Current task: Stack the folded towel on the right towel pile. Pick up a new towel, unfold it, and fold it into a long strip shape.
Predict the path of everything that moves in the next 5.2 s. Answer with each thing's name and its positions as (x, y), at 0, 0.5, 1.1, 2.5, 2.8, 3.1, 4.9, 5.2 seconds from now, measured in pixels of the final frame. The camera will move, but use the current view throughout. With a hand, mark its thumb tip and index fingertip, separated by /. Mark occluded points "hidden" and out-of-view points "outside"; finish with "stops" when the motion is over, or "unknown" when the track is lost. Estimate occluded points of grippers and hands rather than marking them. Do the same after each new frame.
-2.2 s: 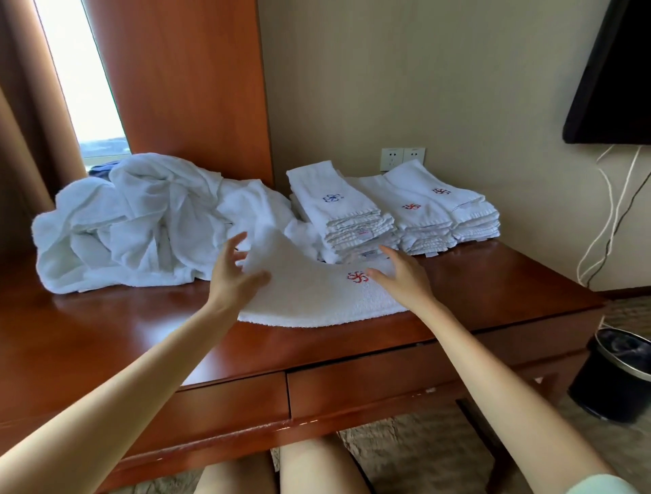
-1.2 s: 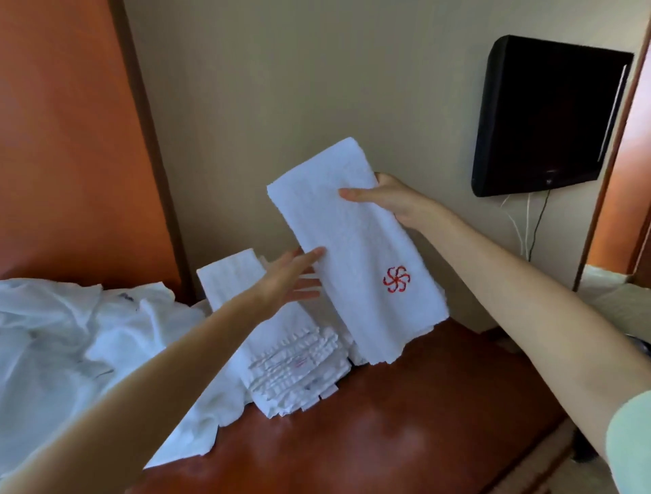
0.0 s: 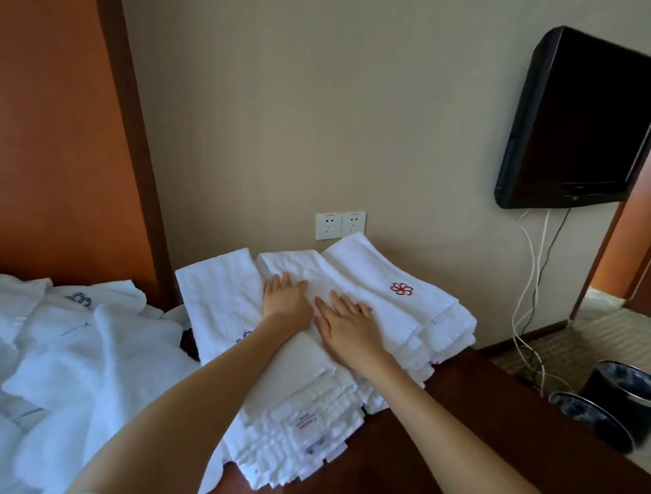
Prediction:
white towel with red logo: (117, 392) (117, 392) (126, 417) outside outside outside outside outside
left hand: (303, 295)/(302, 274) (48, 484)/(60, 404) outside unknown
right hand: (318, 313)/(317, 295) (294, 320)/(288, 310) (21, 472)/(72, 392) outside outside outside outside outside

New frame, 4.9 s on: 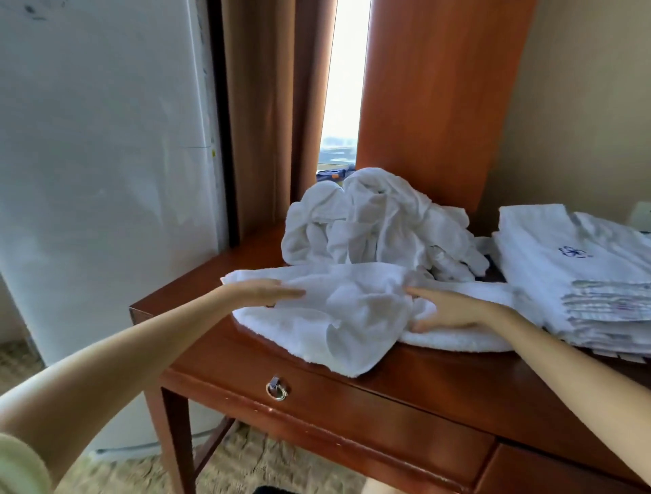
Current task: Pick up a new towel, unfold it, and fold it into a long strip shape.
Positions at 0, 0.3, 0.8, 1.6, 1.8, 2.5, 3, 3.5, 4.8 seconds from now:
white towel with red logo: (371, 311) (351, 308) (364, 338) (374, 362) (372, 362) (413, 388) (367, 373) (365, 375) (386, 373)
left hand: (296, 302)/(282, 292) (240, 285)/(245, 258) (410, 324)/(400, 343) (528, 420)/(514, 358) (527, 435)/(517, 374) (313, 307)/(295, 278) (159, 316)/(183, 315) (197, 284)/(219, 274) (465, 317)/(458, 286)
right hand: (409, 328)/(401, 292) (412, 323)/(404, 291) (473, 352)/(455, 354) (552, 354)/(555, 359) (536, 362)/(546, 337) (378, 310)/(378, 294) (328, 319)/(340, 296) (328, 325)/(337, 295) (545, 339)/(541, 310)

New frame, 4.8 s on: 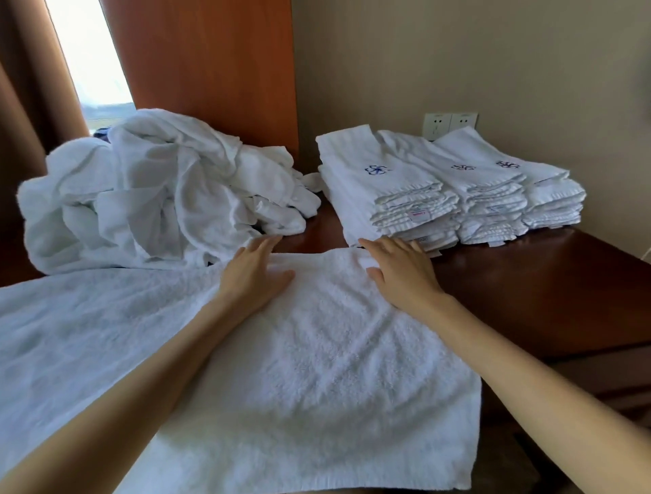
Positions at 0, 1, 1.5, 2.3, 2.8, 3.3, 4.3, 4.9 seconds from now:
white towel with red logo: (219, 367) (229, 353) (211, 375) (224, 383) (187, 368) (162, 378) (149, 393) (171, 373)
left hand: (293, 268)/(281, 235) (283, 267)/(294, 253) (302, 318)/(340, 300) (57, 337)/(24, 288) (32, 336)/outside outside outside outside
right hand: (367, 264)/(359, 236) (433, 259)/(420, 251) (426, 274)/(400, 269) (291, 268)/(291, 273) (108, 282)/(133, 278) (24, 334)/outside (23, 377)/outside (34, 358)/(2, 335)

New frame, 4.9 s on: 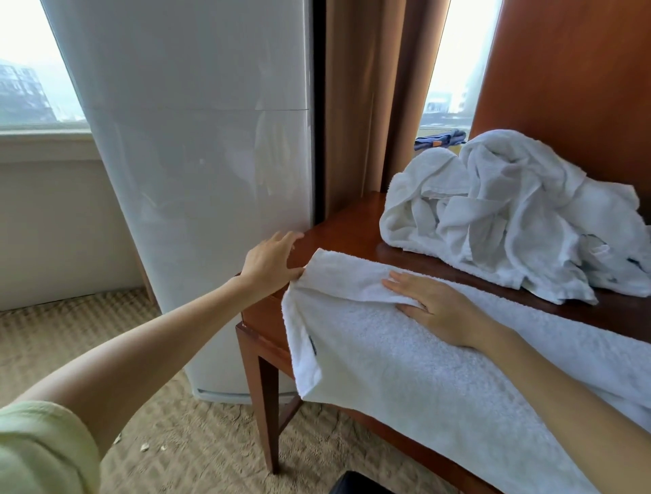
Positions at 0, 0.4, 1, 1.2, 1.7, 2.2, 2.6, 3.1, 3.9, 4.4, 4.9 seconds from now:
white towel with red logo: (483, 372) (483, 373) (487, 377) (494, 382) (520, 402) (537, 395) (556, 416) (566, 422) (519, 392) (601, 424) (606, 424)
left hand: (304, 267)/(302, 234) (316, 287)/(350, 251) (313, 292)/(355, 265) (314, 302)/(363, 275) (441, 310)/(429, 283) (480, 307)/(481, 273) (509, 338)/(520, 284) (510, 333)/(552, 303) outside outside outside
right hand: (398, 304)/(383, 279) (400, 304)/(385, 278) (402, 318)/(371, 286) (408, 318)/(377, 284) (480, 332)/(456, 295) (486, 322)/(486, 283) (637, 396)/(631, 344) outside outside outside outside

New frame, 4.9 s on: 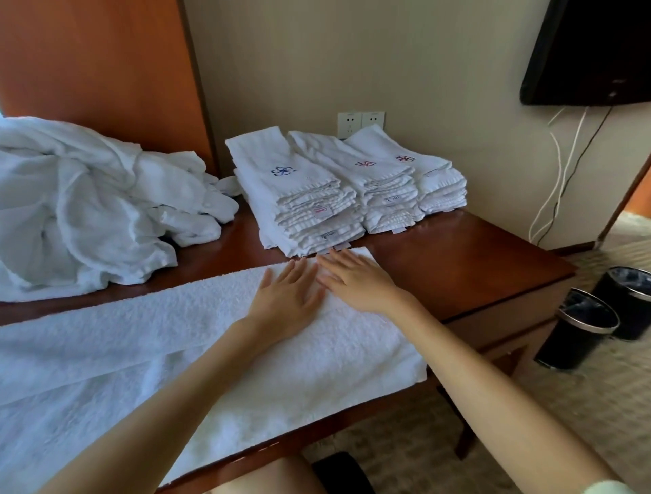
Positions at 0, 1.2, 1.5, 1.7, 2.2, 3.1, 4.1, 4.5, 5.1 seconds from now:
white towel with red logo: (193, 362) (175, 378) (160, 372) (172, 346) (187, 328) (171, 337) (65, 381) (20, 387) (71, 358)
left hand: (320, 286)/(313, 258) (340, 419)/(340, 371) (311, 325)/(306, 326) (288, 253)/(282, 257) (304, 271)/(293, 263) (12, 381)/(9, 341) outside outside outside
right hand: (318, 276)/(319, 252) (439, 327)/(410, 309) (405, 281)/(405, 288) (378, 235)/(399, 258) (386, 241)/(399, 241) (291, 277)/(285, 254) outside outside outside

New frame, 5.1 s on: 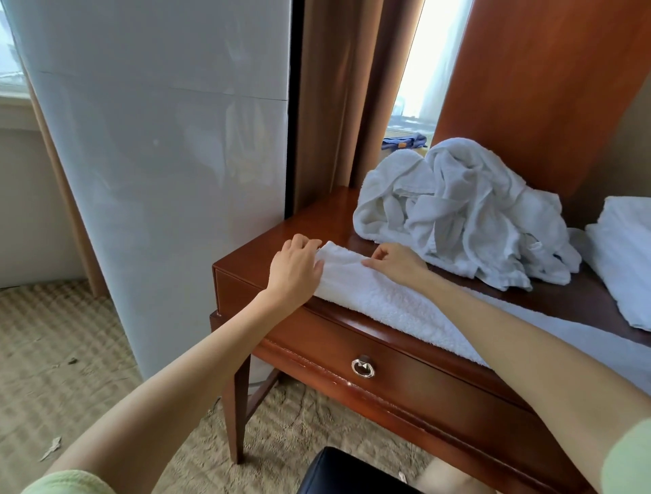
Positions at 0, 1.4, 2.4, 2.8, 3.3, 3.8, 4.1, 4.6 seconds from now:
white towel with red logo: (468, 321) (499, 337) (556, 352) (560, 338) (455, 308) (447, 309) (440, 308) (436, 307)
left hand: (320, 255)/(317, 237) outside outside (548, 263)/(554, 260) (384, 257)/(381, 223) (348, 263)/(355, 245) (434, 279)/(434, 256) (447, 290)/(442, 267)
right hand: (362, 259)/(373, 265) outside outside (557, 305)/(564, 252) (444, 319)/(436, 282) (440, 328)/(434, 290) (446, 284)/(436, 266) (535, 318)/(517, 302)

